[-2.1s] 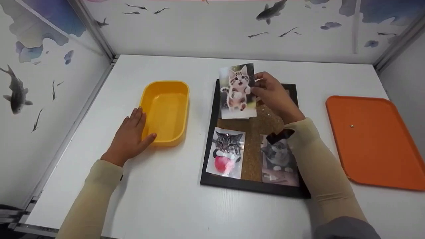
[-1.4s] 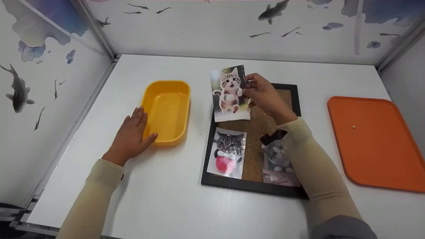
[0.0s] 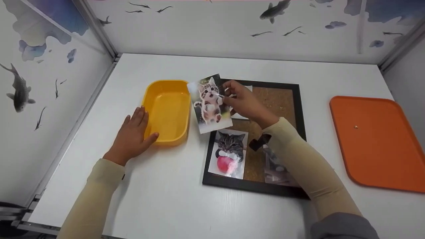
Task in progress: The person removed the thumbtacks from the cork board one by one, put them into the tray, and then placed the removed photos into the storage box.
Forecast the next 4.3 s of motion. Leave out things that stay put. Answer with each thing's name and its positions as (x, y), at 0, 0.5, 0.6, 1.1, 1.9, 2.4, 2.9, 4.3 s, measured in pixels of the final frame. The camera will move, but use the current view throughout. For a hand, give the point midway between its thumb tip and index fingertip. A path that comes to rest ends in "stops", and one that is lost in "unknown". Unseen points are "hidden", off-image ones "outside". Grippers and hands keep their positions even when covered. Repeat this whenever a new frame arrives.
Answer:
photo of an orange tabby kitten with raised paws: (211, 104) (203, 106) (201, 106) (194, 110) (188, 106) (180, 107) (169, 107) (163, 113)
right hand: (225, 95) (217, 98) (216, 98) (209, 102) (203, 100) (194, 100) (183, 101) (177, 106)

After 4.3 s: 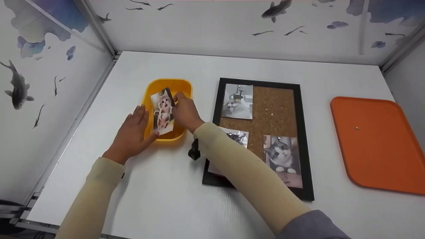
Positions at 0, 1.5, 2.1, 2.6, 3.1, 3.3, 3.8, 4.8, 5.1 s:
right hand: (177, 105) (163, 111) (166, 113) (171, 114) (176, 113) (176, 112) (186, 103) (232, 92) (236, 93)

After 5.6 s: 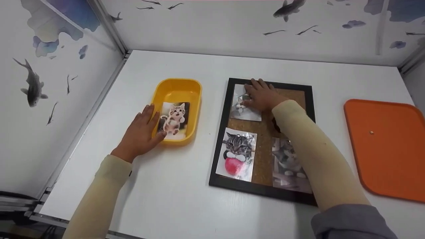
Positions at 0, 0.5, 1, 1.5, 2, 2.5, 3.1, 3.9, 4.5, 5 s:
left hand: (166, 123) (168, 121) (204, 117) (248, 119) (252, 117) stops

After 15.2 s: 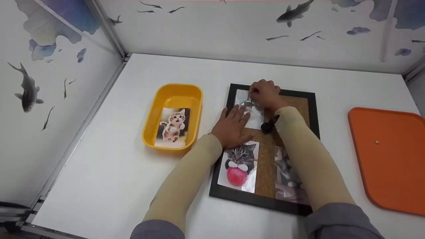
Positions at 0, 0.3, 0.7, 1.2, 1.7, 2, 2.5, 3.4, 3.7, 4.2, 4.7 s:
small metal thumbtack: (250, 92) (250, 93) (250, 94) (254, 98) (257, 101) (258, 103) (263, 105) (286, 112) (294, 116) (306, 122) (313, 127)
right hand: (254, 97) (254, 97) (255, 99) (258, 100) (261, 103) (262, 105) (266, 108) (287, 115) (295, 119) (306, 122) (318, 130)

